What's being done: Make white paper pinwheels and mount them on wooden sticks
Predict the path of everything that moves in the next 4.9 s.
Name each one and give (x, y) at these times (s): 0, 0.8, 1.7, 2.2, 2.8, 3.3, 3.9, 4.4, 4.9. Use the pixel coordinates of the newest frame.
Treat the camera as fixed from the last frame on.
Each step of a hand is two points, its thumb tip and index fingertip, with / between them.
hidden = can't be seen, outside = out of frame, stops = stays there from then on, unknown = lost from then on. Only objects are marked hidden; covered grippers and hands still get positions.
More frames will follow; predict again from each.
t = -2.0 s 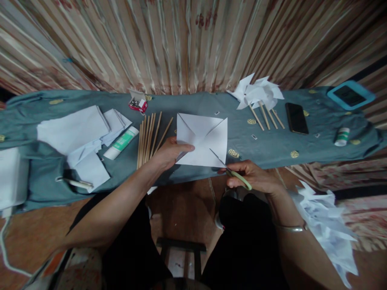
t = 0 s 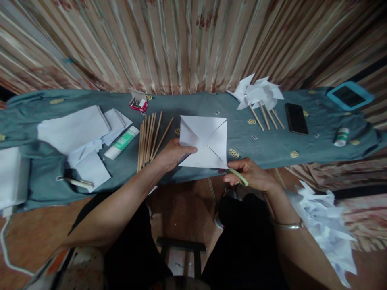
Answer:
white paper square with diagonal slits: (203, 143) (196, 138) (196, 139) (200, 145) stops
green-handled scissors: (229, 168) (243, 156) (233, 135) stops
green and white glue stick: (123, 142) (123, 142) (123, 142) (123, 142) (123, 142) (125, 142) (198, 146) (227, 130) (219, 129)
white glue stick cap: (112, 153) (112, 153) (112, 153) (112, 153) (112, 153) (137, 156) (182, 163) (187, 142) (179, 131)
left hand: (197, 152)/(197, 145) (196, 144)/(193, 138) (192, 164)/(186, 146) (209, 175)/(202, 162) (177, 167)/(175, 154) (121, 155)/(118, 145) (190, 159)/(191, 156) (194, 139)/(190, 140) (178, 134)/(184, 127)
right hand: (222, 184)/(224, 181) (242, 161)/(244, 160) (232, 141)/(236, 134) (220, 145)/(215, 139) (206, 155)/(203, 152) (206, 153)/(203, 152) (200, 152)/(194, 148) (226, 124)/(223, 133) (219, 122)/(216, 127)

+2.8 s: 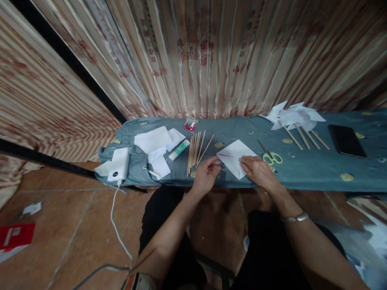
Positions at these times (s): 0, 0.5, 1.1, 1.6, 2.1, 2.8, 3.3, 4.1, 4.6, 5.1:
green and white glue stick: (180, 149) (180, 148) (240, 152) (263, 142) (256, 142) (260, 142) (250, 146) (245, 146) (247, 148) (251, 149)
white glue stick cap: (173, 156) (192, 158) (228, 161) (229, 150) (219, 143) stops
left hand: (220, 168)/(219, 158) (177, 156)/(176, 150) (235, 159)/(233, 159) (235, 148)/(230, 149) (219, 145)/(223, 140) (242, 176)/(244, 163) stops
right hand: (243, 164)/(239, 162) (243, 162)/(240, 162) (242, 155)/(235, 154) (263, 137)/(259, 145) (256, 136)/(253, 141) (248, 145)/(253, 148) (240, 151)/(245, 149) (236, 150)/(240, 149) (236, 153)/(242, 152) (240, 154)/(245, 154)

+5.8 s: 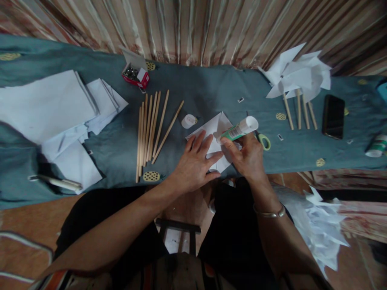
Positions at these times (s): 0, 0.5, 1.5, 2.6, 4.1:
green and white glue stick: (238, 130) (233, 131) (237, 131) (253, 126) (232, 140)
white glue stick cap: (189, 121) (189, 121) (189, 121) (191, 122) (209, 140)
left hand: (219, 174)/(222, 154) (219, 175)/(221, 155) (218, 174)/(222, 154) (186, 127)/(194, 116) (213, 151)/(208, 136)
right hand: (222, 139)/(228, 136) (217, 140)/(223, 135) (221, 141)/(228, 135) (258, 121)/(245, 127) (230, 140)/(226, 141)

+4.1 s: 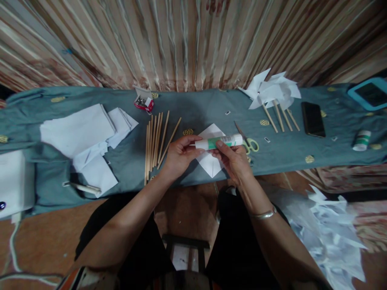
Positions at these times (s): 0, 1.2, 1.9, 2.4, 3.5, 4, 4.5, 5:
green and white glue stick: (220, 143) (130, 142) stops
white glue stick cap: (201, 144) hidden (123, 157) stops
left hand: (206, 152)/(202, 141) (132, 150)/(123, 149) (208, 172)/(213, 166) (208, 164)/(211, 163) (211, 164)/(213, 164) (209, 165)/(212, 163) (208, 163)/(211, 161) (207, 162)/(210, 161)
right hand: (216, 142)/(216, 144) (226, 144)/(226, 141) (226, 173)/(217, 158) (217, 177)/(217, 161) (217, 162)/(216, 163) (216, 162)/(216, 164) (218, 161)/(216, 162) (221, 163)/(210, 154)

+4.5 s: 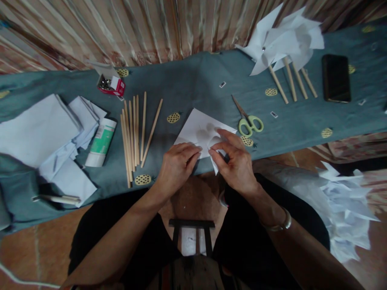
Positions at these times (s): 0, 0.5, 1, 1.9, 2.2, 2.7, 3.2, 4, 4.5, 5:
white paper square with diagonal slits: (204, 139) (204, 138) (203, 135) (197, 138) (198, 137) (196, 137) (193, 141) (202, 150) (203, 149) (203, 147)
left hand: (200, 154)/(204, 151) (199, 153)/(203, 152) (202, 156)/(203, 152) (189, 154)/(195, 147) (207, 167)/(208, 157) (197, 164)/(200, 144) (199, 166)/(201, 164) (194, 172)/(199, 170) (201, 174)/(210, 167) (202, 171)/(208, 166)
right hand: (212, 151)/(210, 152) (215, 153)/(201, 144) (210, 155)/(196, 144) (222, 155)/(214, 141) (220, 156)/(213, 142) (220, 154)/(214, 142) (217, 157)/(212, 146) (214, 165)/(209, 158) (212, 158)/(210, 160) (210, 155)/(210, 159)

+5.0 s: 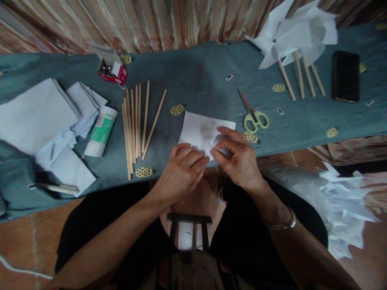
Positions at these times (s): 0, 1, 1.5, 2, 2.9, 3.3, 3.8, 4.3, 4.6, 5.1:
white paper square with diagonal slits: (207, 140) (206, 140) (206, 138) (207, 139) (209, 140) (205, 136) (200, 137) (193, 141) (188, 142) (189, 143)
left hand: (204, 165)/(211, 160) (204, 165)/(210, 160) (205, 165)/(208, 157) (207, 163)/(210, 156) (208, 162)/(210, 158) (195, 155)/(203, 149) (204, 171)/(216, 163) (191, 163)/(200, 161) (194, 172)/(200, 164) (188, 169)/(191, 165)
right hand: (213, 149)/(213, 153) (212, 151)/(204, 146) (212, 157)/(198, 146) (217, 156)/(201, 146) (235, 163)/(225, 154) (223, 163)/(218, 160) (229, 158)/(222, 146) (226, 158)/(220, 151) (219, 164)/(211, 158) (215, 165)/(207, 153)

